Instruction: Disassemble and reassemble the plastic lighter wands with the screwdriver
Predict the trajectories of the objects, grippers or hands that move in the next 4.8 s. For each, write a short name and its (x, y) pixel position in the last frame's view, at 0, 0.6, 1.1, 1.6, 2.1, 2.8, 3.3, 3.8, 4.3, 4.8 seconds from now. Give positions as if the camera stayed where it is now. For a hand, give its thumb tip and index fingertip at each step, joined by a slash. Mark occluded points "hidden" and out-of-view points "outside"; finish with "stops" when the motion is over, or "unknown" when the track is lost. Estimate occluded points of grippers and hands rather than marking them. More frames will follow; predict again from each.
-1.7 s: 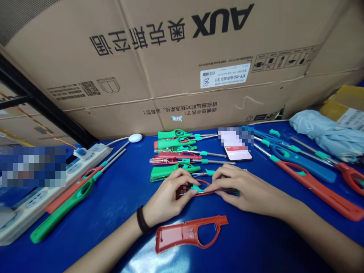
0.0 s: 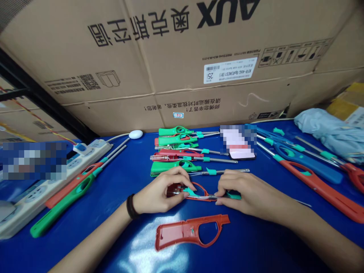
red lighter casing half: (191, 231) (191, 231) (191, 231) (187, 237) (183, 208) (184, 190) (182, 191) (187, 186) (190, 187) (195, 196)
left hand: (188, 195)/(198, 193) (187, 194)/(197, 192) (185, 192)/(195, 190) (177, 249)/(183, 231) (174, 216)/(183, 201) (176, 202)/(180, 182) (177, 199)/(181, 183) (176, 192)/(185, 178) (181, 196)/(183, 183) (186, 205)/(190, 193)
right hand: (219, 201)/(221, 201) (226, 201)/(219, 207) (219, 197)/(211, 192) (218, 262)/(208, 229) (208, 220)/(202, 210) (212, 203)/(205, 197) (210, 210)/(202, 203) (215, 197)/(208, 195) (215, 193)/(212, 190) (210, 205)/(218, 204)

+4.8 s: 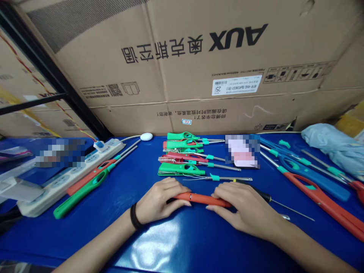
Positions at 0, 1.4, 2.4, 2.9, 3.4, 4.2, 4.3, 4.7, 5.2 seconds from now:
red lighter wand body with metal nozzle: (212, 202) (223, 220) (226, 207) (223, 215) (236, 220) (196, 204) (192, 208) (190, 201) (197, 208)
red lighter casing half: (198, 197) (210, 203) (211, 191) (208, 199) (217, 204) (181, 198) (177, 201) (175, 195) (181, 209)
black and yellow screwdriver: (269, 199) (269, 199) (269, 199) (269, 199) (269, 199) (269, 199) (269, 199) (269, 199) (263, 194)
left hand: (190, 204)/(194, 194) (207, 177)/(202, 199) (203, 171)/(203, 185) (207, 179)/(199, 193) (203, 179)/(199, 196) (167, 179)/(177, 212) (162, 186)/(172, 220) (158, 211)/(167, 193) (166, 221)/(175, 204)
right hand: (211, 207)/(220, 208) (207, 192)/(208, 226) (213, 189)/(209, 218) (208, 188)/(205, 208) (213, 185)/(217, 223) (237, 152)/(241, 160) (239, 149)/(242, 156) (245, 151)/(247, 153) (240, 191)/(241, 184)

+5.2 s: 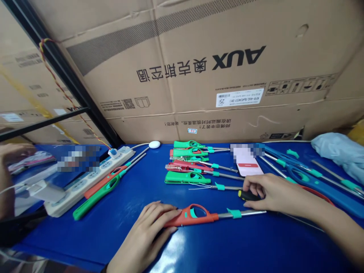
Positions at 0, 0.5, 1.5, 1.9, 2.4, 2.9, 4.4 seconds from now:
red lighter wand body with metal nozzle: (202, 217) (224, 208) (249, 233) (249, 228) (249, 222) (250, 220) (248, 231)
red lighter casing half: (188, 217) (208, 210) (231, 222) (231, 220) (231, 216) (233, 218) (229, 228)
black and yellow screwdriver: (270, 206) (285, 176) (213, 186) (207, 190) (208, 189) (210, 194) (268, 150)
left hand: (173, 228)/(182, 211) (193, 208)/(203, 204) (211, 227)/(212, 206) (212, 224)/(213, 206) (211, 220)/(216, 204) (214, 230)/(206, 214) (210, 241)/(205, 218)
right hand: (246, 202)/(247, 194) (254, 163)/(247, 149) (209, 184)/(206, 169) (206, 187)/(201, 172) (207, 189)/(200, 172) (219, 183)/(199, 188) (294, 131)/(283, 126)

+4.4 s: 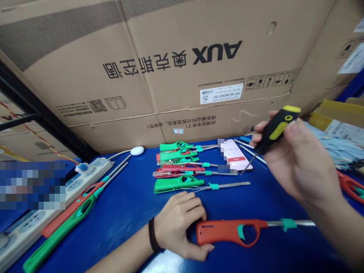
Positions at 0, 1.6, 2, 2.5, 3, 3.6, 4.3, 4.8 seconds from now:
red lighter wand body with metal nozzle: (249, 230) (233, 269) (230, 264) (223, 245) (218, 208) (220, 208) (220, 216) (219, 215)
red lighter casing half: (230, 231) (207, 268) (206, 264) (205, 252) (202, 213) (206, 208) (205, 215) (204, 216)
black and yellow screwdriver: (263, 145) outside outside (247, 248) (233, 209) (244, 210) (244, 223) (268, 188)
green lighter wand with loose wires: (191, 183) (193, 182) (200, 206) (191, 183) stops
left hand: (213, 252)/(204, 226) (179, 194)/(187, 180) (185, 217)/(193, 210) (179, 191)/(186, 180) (160, 188)/(165, 180) (199, 220)/(204, 207) (198, 224)/(205, 209) (202, 229)/(212, 215)
right hand: (283, 122)/(272, 118) outside/(214, 253) outside/(212, 249) (218, 265)/(209, 239) (211, 226)/(209, 208) (228, 222)/(220, 222) (229, 245)/(218, 230) (235, 194)/(228, 183)

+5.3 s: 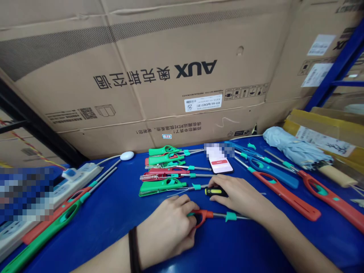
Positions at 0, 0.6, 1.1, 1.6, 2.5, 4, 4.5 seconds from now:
red lighter wand body with metal nozzle: (200, 217) (200, 215) (196, 215) (197, 215) (195, 212) (181, 215) (180, 219)
red lighter casing half: (188, 217) (178, 216) (175, 211) (176, 213) (177, 215) (168, 214) (167, 212)
left hand: (195, 230)/(193, 231) (185, 228)/(187, 224) unknown
right hand: (213, 197)/(210, 191) (205, 209)/(203, 207) (203, 216)/(203, 216) (199, 218)/(200, 215) (194, 222)/(197, 214) (192, 215)/(188, 212) (192, 215)/(185, 211)

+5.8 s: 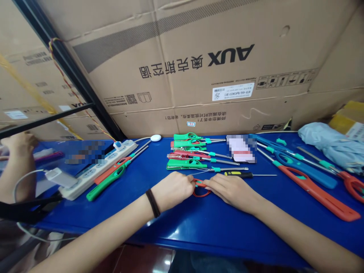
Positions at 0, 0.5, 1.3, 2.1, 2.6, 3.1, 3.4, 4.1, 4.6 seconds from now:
red lighter wand body with metal nozzle: (202, 189) (201, 190) (201, 189) (220, 194) (225, 192) (223, 190) (222, 180) (214, 183) (207, 176)
red lighter casing half: (192, 181) (188, 181) (189, 185) (205, 189) (213, 187) (211, 187) (208, 178) (201, 180) (192, 172)
left hand: (187, 187)/(187, 191) (171, 186)/(173, 188) (176, 190)/(182, 180) (195, 193)/(202, 183) (201, 191)/(203, 186) (202, 191)/(201, 189) (193, 183)/(196, 179) (194, 189)/(194, 179) (187, 178)/(185, 174)
right hand: (210, 188)/(203, 184) (210, 188)/(203, 185) (211, 191)/(205, 189) (211, 201)/(207, 186) (216, 197)/(213, 188) (213, 196)/(211, 191) (221, 188)/(214, 177) (218, 191)/(213, 176) (226, 177)/(222, 177)

